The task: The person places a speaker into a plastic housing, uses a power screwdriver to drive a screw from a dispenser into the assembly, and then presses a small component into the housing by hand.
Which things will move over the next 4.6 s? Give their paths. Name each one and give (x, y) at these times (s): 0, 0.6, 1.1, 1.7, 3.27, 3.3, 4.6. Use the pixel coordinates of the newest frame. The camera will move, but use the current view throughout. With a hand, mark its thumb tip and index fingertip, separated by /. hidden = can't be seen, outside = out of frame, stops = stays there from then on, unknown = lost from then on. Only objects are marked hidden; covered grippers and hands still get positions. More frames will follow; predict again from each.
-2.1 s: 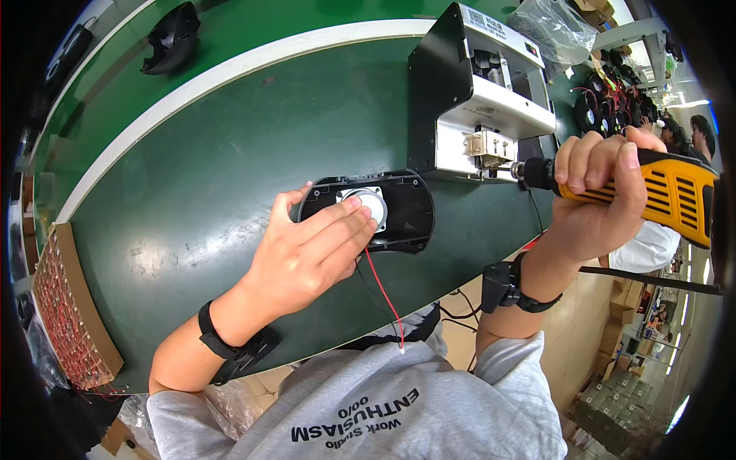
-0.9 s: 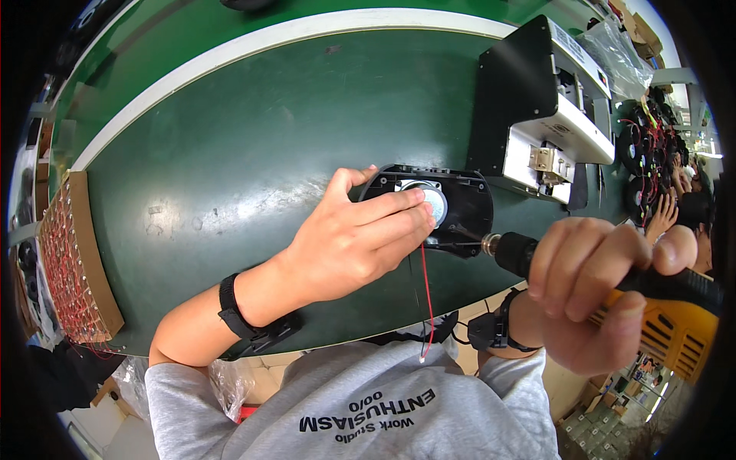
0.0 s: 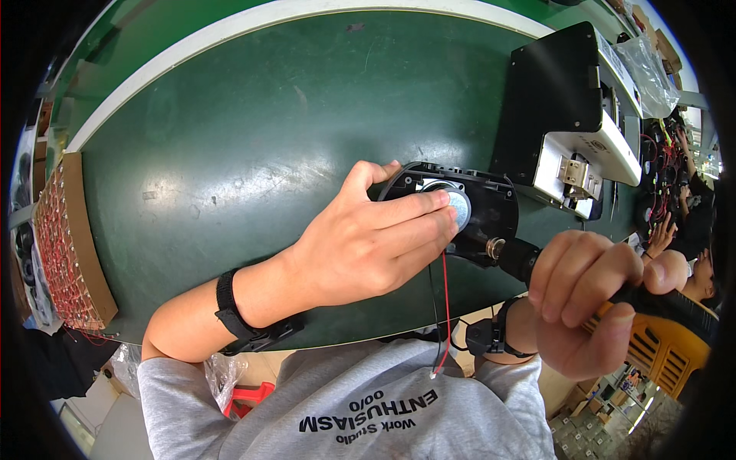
yellow electric screwdriver: (621, 305) (605, 323) (631, 331) (671, 149) (534, 90) (533, 92) (514, 83)
black plastic housing with wired speaker: (449, 213) (449, 213) (450, 207) outside outside stops
left hand: (423, 255)/(446, 230) (422, 250)/(447, 232) (422, 246)/(449, 221) (224, 4)/outside (386, 62)/(431, 60) (382, 62)/(427, 60) (381, 69)/(416, 55)
right hand: (622, 327)/(665, 267) (592, 342)/(636, 286) (591, 310)/(622, 261) (572, 151)/(561, 81) (403, 62)/(387, 22) (400, 62)/(383, 23) (400, 71)/(381, 34)

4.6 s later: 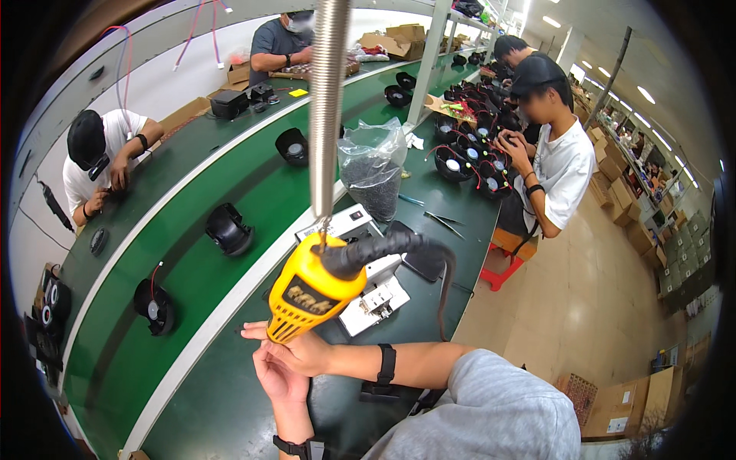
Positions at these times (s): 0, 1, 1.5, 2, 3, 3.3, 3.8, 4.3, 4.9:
yellow electric screwdriver: (311, 292) (317, 291) (299, 289) (330, 290) (337, 287) (339, 288) (331, 286) (326, 285) (321, 287)
right hand: (267, 344)/(247, 334) (265, 344)/(254, 338) (263, 345)/(253, 341) stops

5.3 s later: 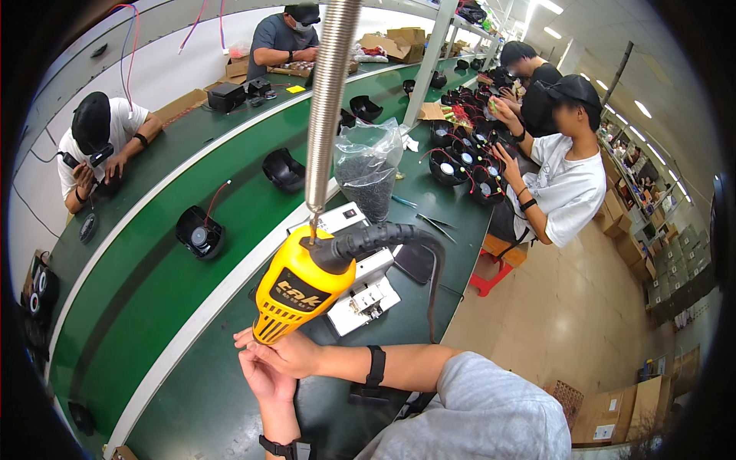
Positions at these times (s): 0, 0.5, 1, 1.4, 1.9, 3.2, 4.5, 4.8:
yellow electric screwdriver: (299, 287) (285, 289) (247, 284) (235, 278) (243, 259) hidden (393, 250) (393, 250)
left hand: (249, 347)/(250, 328) (246, 343)/(253, 327) (238, 339)/(242, 325) (223, 326)/(228, 319) (231, 324)/(241, 322) (253, 364)/(251, 361) (222, 329)/(229, 328) (230, 338)/(233, 337)
right hand: (251, 347)/(242, 343) (250, 346)/(241, 344) (240, 344)/(243, 347) (232, 335)/(237, 339) (239, 317)/(241, 322) (267, 340)/(256, 347) (226, 332)/(235, 332) (236, 340)/(243, 339)

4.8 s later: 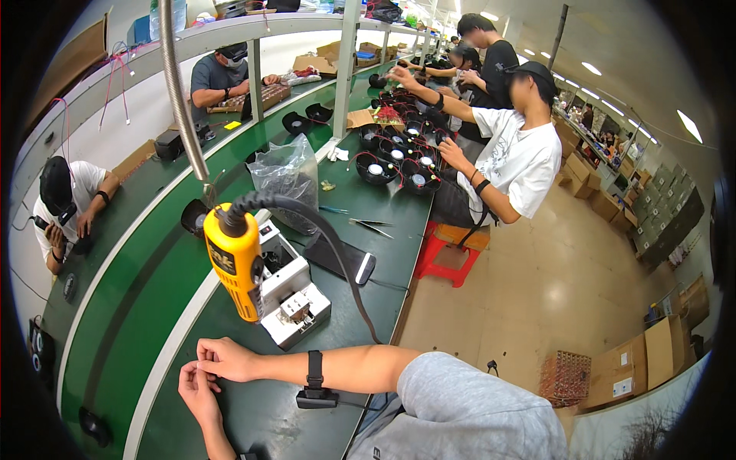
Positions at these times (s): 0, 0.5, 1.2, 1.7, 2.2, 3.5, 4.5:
left hand: (198, 363)/(202, 363) (212, 370)/(207, 370) (226, 359)/(225, 358) (217, 359)/(218, 360) (221, 357)/(222, 359) (213, 371)/(212, 372) unknown
right hand: (201, 363)/(207, 362) (211, 374)/(218, 367) (224, 360)/(229, 358) (217, 355)/(226, 351) (217, 352)/(228, 350) (209, 372)/(217, 368) (213, 354)/(219, 350)

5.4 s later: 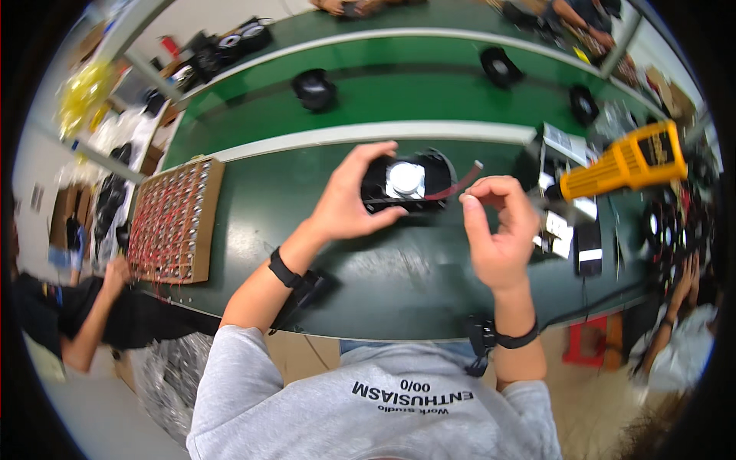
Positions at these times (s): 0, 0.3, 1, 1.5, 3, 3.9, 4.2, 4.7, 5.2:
yellow electric screwdriver: (621, 164) (621, 164) (621, 164) (621, 164) (621, 164) (621, 164) (621, 164) (621, 164) (589, 195)
black plastic speaker housing: (407, 182) (482, 292) (492, 288) (494, 289) (490, 288) (492, 287) (491, 287) (491, 288) (497, 289)
round silver speaker with red wire: (405, 178) (491, 285) (495, 280) (496, 281) (490, 278) (494, 280) stops
left hand: (397, 210)/(389, 145) (467, 308)/(501, 263) (472, 304)/(501, 250) (472, 312)/(504, 250) (467, 303)/(486, 278) (472, 297)/(501, 255) (473, 298)/(500, 254) (469, 300)/(492, 275) (473, 300)/(493, 282)
right hand: (466, 197)/(475, 195) (494, 294)/(502, 285) (487, 286)/(507, 277) (489, 288)/(507, 279) (523, 240)/(573, 216) (487, 288)/(509, 276) (486, 288)/(508, 276) (489, 287)/(509, 273) (606, 226)/(610, 197)

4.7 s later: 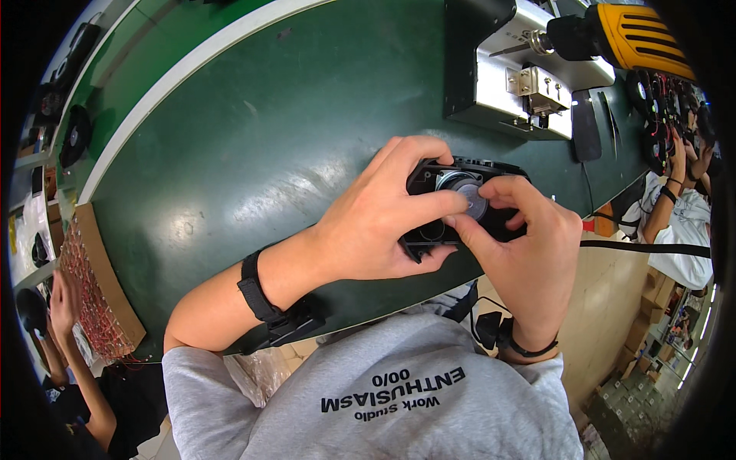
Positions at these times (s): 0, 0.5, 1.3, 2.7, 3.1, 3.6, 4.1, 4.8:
yellow electric screwdriver: (638, 40) (658, 71) hidden (620, 241) (569, 191) (556, 184) (548, 189) (547, 192)
black plastic speaker housing: (463, 206) (475, 206) (469, 204) (474, 198) stops
round silver speaker with red wire: (467, 201) (472, 199) (467, 199) (473, 198) (479, 198) stops
left hand: (436, 240)/(465, 202) (442, 238)/(468, 210) (444, 240)/(463, 225) (453, 241)/(465, 225) (458, 250)/(469, 224) (461, 250)/(468, 229) (457, 249)/(463, 230) (456, 249)/(462, 230)
right hand: (462, 216)/(491, 189) (690, 147)/(678, 85) unknown

